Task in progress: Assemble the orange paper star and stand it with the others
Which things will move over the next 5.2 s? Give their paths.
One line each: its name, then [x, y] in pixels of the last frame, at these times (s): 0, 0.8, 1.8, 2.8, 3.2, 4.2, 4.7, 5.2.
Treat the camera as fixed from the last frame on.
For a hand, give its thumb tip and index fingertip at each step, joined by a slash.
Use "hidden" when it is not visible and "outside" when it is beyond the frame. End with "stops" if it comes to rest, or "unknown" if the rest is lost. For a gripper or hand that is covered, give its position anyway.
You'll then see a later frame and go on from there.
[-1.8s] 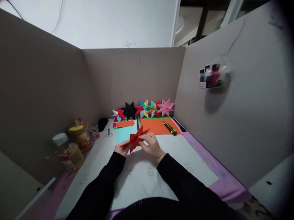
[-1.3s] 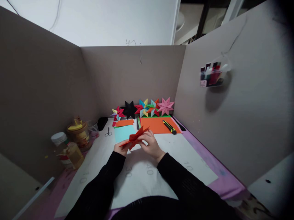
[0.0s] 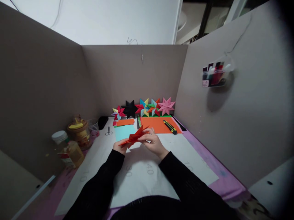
orange paper star: [136, 137] [135, 138] [136, 138] [138, 139] [138, 139] [130, 135] [134, 135] [133, 139]
left hand: [132, 141]/[132, 139] [131, 142]/[132, 139] [132, 142]/[133, 140] [135, 143]/[136, 140] [135, 144]/[137, 143] unknown
right hand: [141, 141]/[138, 140] [139, 141]/[138, 139] [139, 142]/[138, 139] [141, 141]/[140, 141] [141, 139]/[142, 140] [139, 138]/[138, 134] stops

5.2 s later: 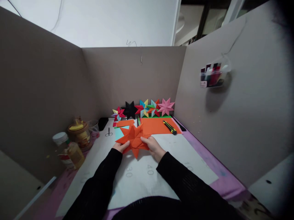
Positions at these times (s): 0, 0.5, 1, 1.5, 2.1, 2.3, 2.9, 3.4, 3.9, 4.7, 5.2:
right hand: [142, 137]/[140, 135] [148, 133]/[147, 129] [142, 140]/[142, 134] [142, 142]/[139, 139] [143, 141]/[138, 139] [142, 142]/[138, 141] [141, 139]/[142, 138] [140, 141]/[138, 138] [140, 141]/[137, 137] [142, 141]/[143, 137] [140, 141]/[139, 139]

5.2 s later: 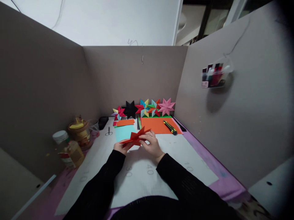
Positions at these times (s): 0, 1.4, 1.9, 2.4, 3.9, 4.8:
right hand: [140, 140]/[139, 139] [141, 141]/[140, 140] [142, 141]/[139, 140] [142, 137]/[145, 139] [147, 135]/[147, 128] [144, 142]/[141, 142]

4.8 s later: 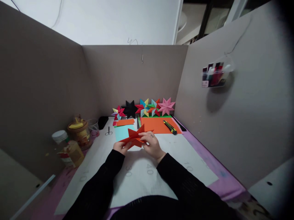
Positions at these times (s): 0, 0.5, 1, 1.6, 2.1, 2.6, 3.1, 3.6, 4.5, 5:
right hand: [144, 141]/[140, 142] [143, 143]/[139, 144] [143, 144]/[139, 144] [143, 144]/[139, 144] [142, 144]/[139, 144] [142, 141]/[139, 140] [142, 140]/[140, 139] [145, 139]/[142, 140] [142, 141]/[142, 137] [143, 140]/[143, 135]

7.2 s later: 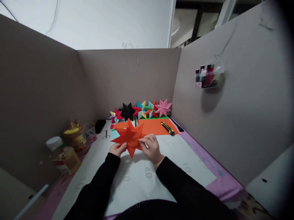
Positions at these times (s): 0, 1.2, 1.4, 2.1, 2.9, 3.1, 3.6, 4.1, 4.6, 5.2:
orange paper star: [130, 137] [133, 141] [134, 141] [134, 142] [134, 142] [134, 143] [134, 142] [134, 142] [132, 141] [133, 140]
right hand: [142, 142]/[139, 141] [141, 145]/[138, 142] [141, 144]/[138, 142] [141, 141]/[143, 141] [138, 144]/[136, 144] [138, 145]/[136, 145] [139, 143]/[139, 142] [141, 141]/[140, 141] [146, 137]/[142, 135] [142, 139]/[142, 138]

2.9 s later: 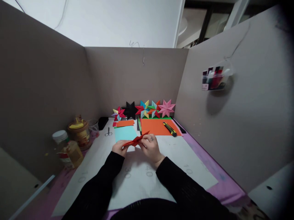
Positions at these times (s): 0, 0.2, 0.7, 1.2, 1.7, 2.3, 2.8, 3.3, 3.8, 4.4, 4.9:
right hand: [141, 142]/[139, 142] [140, 143]/[139, 144] [142, 141]/[141, 140] [143, 140]/[143, 140] [148, 136]/[145, 134] [145, 138]/[144, 137] [146, 138]/[145, 138] [146, 139]/[146, 137] [146, 139]/[144, 138] stops

